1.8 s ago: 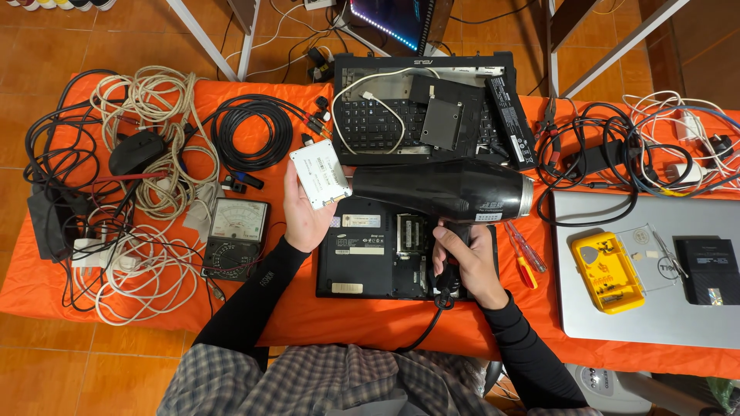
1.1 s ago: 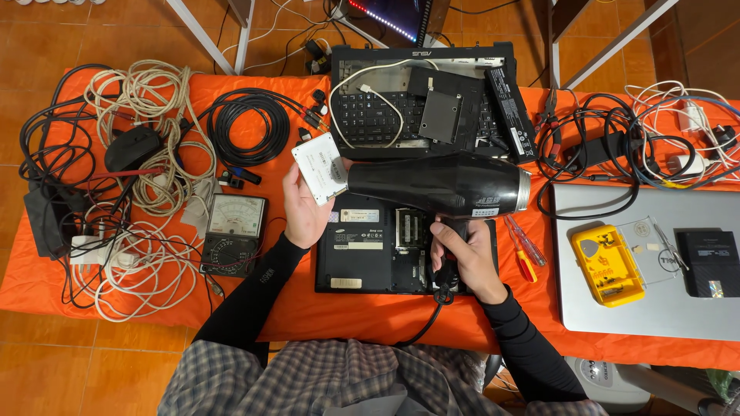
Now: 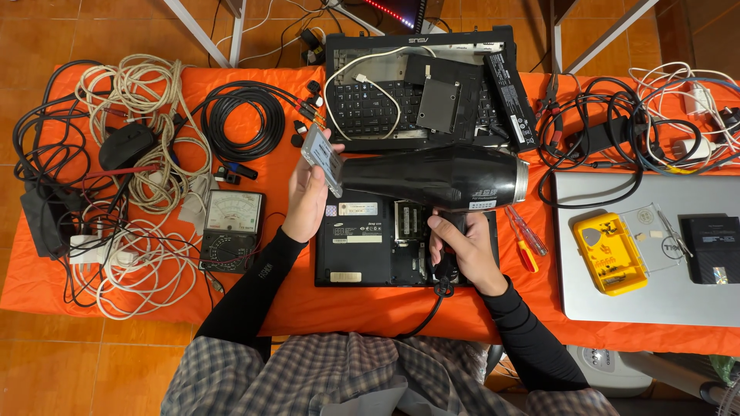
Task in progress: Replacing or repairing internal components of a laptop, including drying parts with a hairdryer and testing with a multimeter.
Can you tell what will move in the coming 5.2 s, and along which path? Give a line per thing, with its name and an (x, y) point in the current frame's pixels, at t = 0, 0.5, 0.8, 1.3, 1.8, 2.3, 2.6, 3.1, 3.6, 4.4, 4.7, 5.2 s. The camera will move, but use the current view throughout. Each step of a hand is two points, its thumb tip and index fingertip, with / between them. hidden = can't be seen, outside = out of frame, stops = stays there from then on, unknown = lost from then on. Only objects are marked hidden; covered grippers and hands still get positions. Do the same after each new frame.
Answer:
white and silver SSD: (323, 159) (317, 154) (313, 154) (316, 156) (312, 147) (309, 139) (309, 145) (317, 167) (314, 167) (325, 167) (328, 165) (339, 171)
left hand: (316, 167)/(324, 133) (334, 178)/(316, 137) (330, 172)/(304, 134) (334, 173)/(301, 137) (329, 169)/(288, 128) (311, 160)/(292, 128) (309, 161)/(288, 128) (307, 159)/(309, 146) (303, 160)/(326, 152) (334, 172)/(313, 130) (334, 173)/(320, 131) (337, 176)/(338, 142)

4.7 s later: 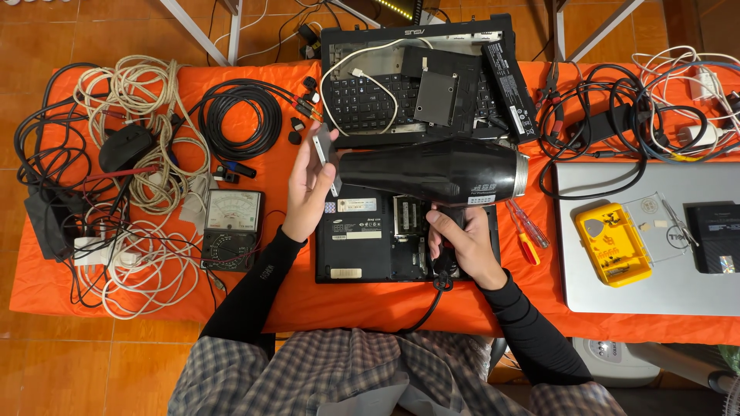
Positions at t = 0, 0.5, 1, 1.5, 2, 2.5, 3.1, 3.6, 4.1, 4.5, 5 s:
white and silver SSD: (325, 159) (336, 164) (340, 172) (341, 168) (344, 177) (337, 172) (326, 164) stops
black hair dryer: (446, 173) (453, 166) (457, 158) (453, 165) (460, 163) (461, 163) (454, 166) stops
left hand: (331, 167)/(315, 124) (334, 170)/(335, 135) (342, 177)/(337, 136) (330, 166)/(339, 132) (346, 185)/(345, 140) (323, 170)/(340, 138) (317, 170)/(314, 129) (318, 169)/(315, 131) (317, 169)/(316, 131) (328, 175)/(324, 136) (324, 175)/(326, 136)
right hand: (432, 215)/(430, 214) (437, 209)/(435, 210) (446, 201)/(445, 205) (443, 208)/(438, 211) (448, 206)/(444, 208) (449, 205)/(446, 206) (446, 207)/(442, 208) stops

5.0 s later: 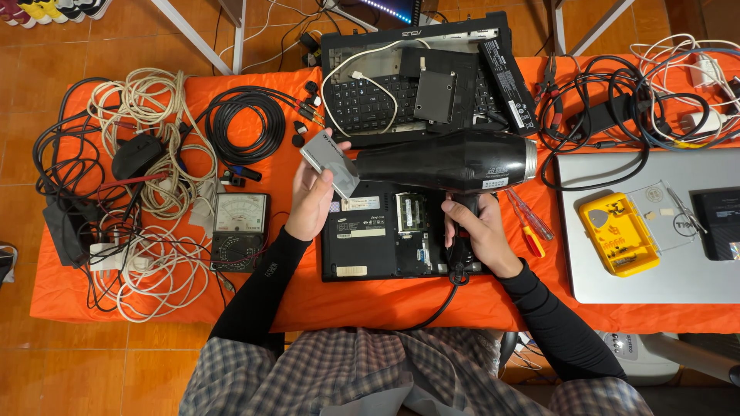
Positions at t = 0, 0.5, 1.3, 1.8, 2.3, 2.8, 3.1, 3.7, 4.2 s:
white and silver SSD: (331, 164) (325, 166) (319, 155) (322, 153) (323, 150) (327, 156) (330, 159) (344, 170) (350, 169)
left hand: (327, 173)/(327, 133) (317, 169)/(326, 135) (316, 158)/(316, 136) (312, 151)/(322, 133) (287, 145)/(308, 119) (295, 150)/(310, 121) (309, 158)/(318, 126) (350, 181)/(343, 138) (358, 190)/(358, 150)

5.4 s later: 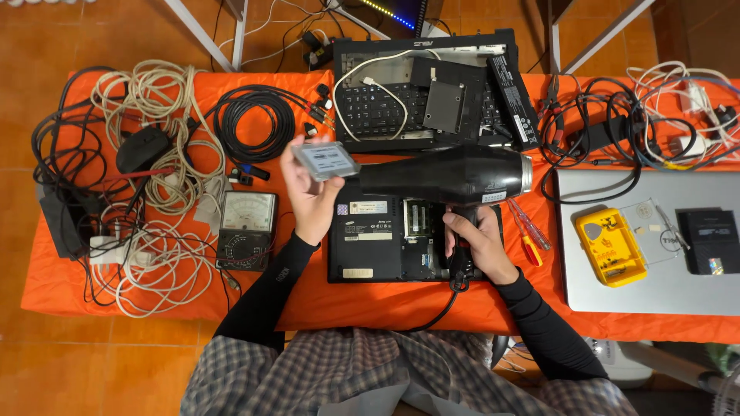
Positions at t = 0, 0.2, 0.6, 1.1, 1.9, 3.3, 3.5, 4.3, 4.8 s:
white and silver SSD: (325, 161) (334, 160) (342, 164) (280, 177) (294, 164) (366, 167) (369, 177) (374, 171) (370, 165)
black hair dryer: (454, 177) (452, 181) (442, 158) (279, 106) (241, 110) stops
left hand: (340, 181)/(301, 138) (352, 182)/(320, 135) (321, 171)/(346, 146) (248, 190)/(270, 155) (262, 170)/(295, 147) (363, 186)/(351, 136) (372, 201)/(359, 138) (377, 196)/(359, 151) (377, 191)/(354, 155)
right hand: (449, 217)/(445, 219) (445, 220)/(442, 222) (435, 196)/(433, 198) (299, 130)/(301, 145) (327, 169)/(319, 163) (400, 171)/(392, 183) (404, 170)/(396, 185) (401, 171)/(395, 179) (398, 171)/(389, 166)

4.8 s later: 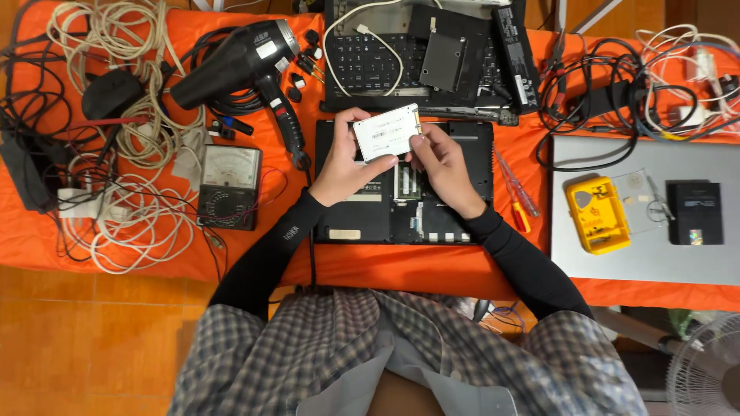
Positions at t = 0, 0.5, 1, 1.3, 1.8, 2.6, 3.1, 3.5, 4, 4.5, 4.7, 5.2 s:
white and silver SSD: (387, 132) (399, 130) (406, 132) (414, 133) (413, 141) (404, 127) (391, 160) (399, 161) (413, 159) (407, 134) (403, 133) (410, 143)
left hand: (393, 161)/(371, 119) (372, 135)/(382, 112) (371, 141)/(384, 120) (375, 146)/(388, 128) (382, 152)/(391, 135) (377, 143)/(379, 137) (384, 191)/(393, 121) (390, 182)/(394, 117) (390, 172)/(402, 141) (384, 154)/(394, 135) (381, 150)/(388, 130) (387, 151)/(388, 138)
right hand: (418, 140)/(407, 134) (428, 140)/(425, 113) (424, 145)/(419, 128) (434, 141)/(423, 132) (435, 143)/(421, 140) (421, 154)/(407, 150) (409, 171)/(403, 175) (392, 214)/(409, 126) (397, 203)/(426, 126) (404, 180)/(425, 130) (415, 168)/(416, 148) (433, 161)/(427, 142)

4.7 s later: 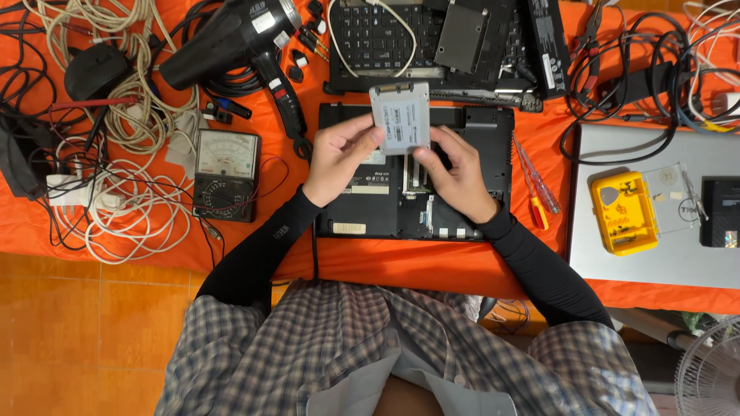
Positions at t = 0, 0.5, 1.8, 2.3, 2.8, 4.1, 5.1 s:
white and silver SSD: (400, 117) (409, 128) (458, 171) stops
red multimeter probe: (104, 102) (104, 102) hidden hidden hidden (498, 181) (536, 148)
black multimeter probe: (95, 128) (95, 128) hidden hidden hidden (474, 178) (459, 119)
left hand: (379, 135)/(387, 112) (386, 136)/(387, 121) (371, 134)/(358, 130) (121, 111)/(122, 124) unknown
right hand: (416, 154)/(418, 131) (435, 146)/(429, 125) (505, 178)/(496, 175) (509, 185)/(494, 186) (505, 171)/(491, 183) (499, 167)/(498, 152) (525, 139)/(510, 140)

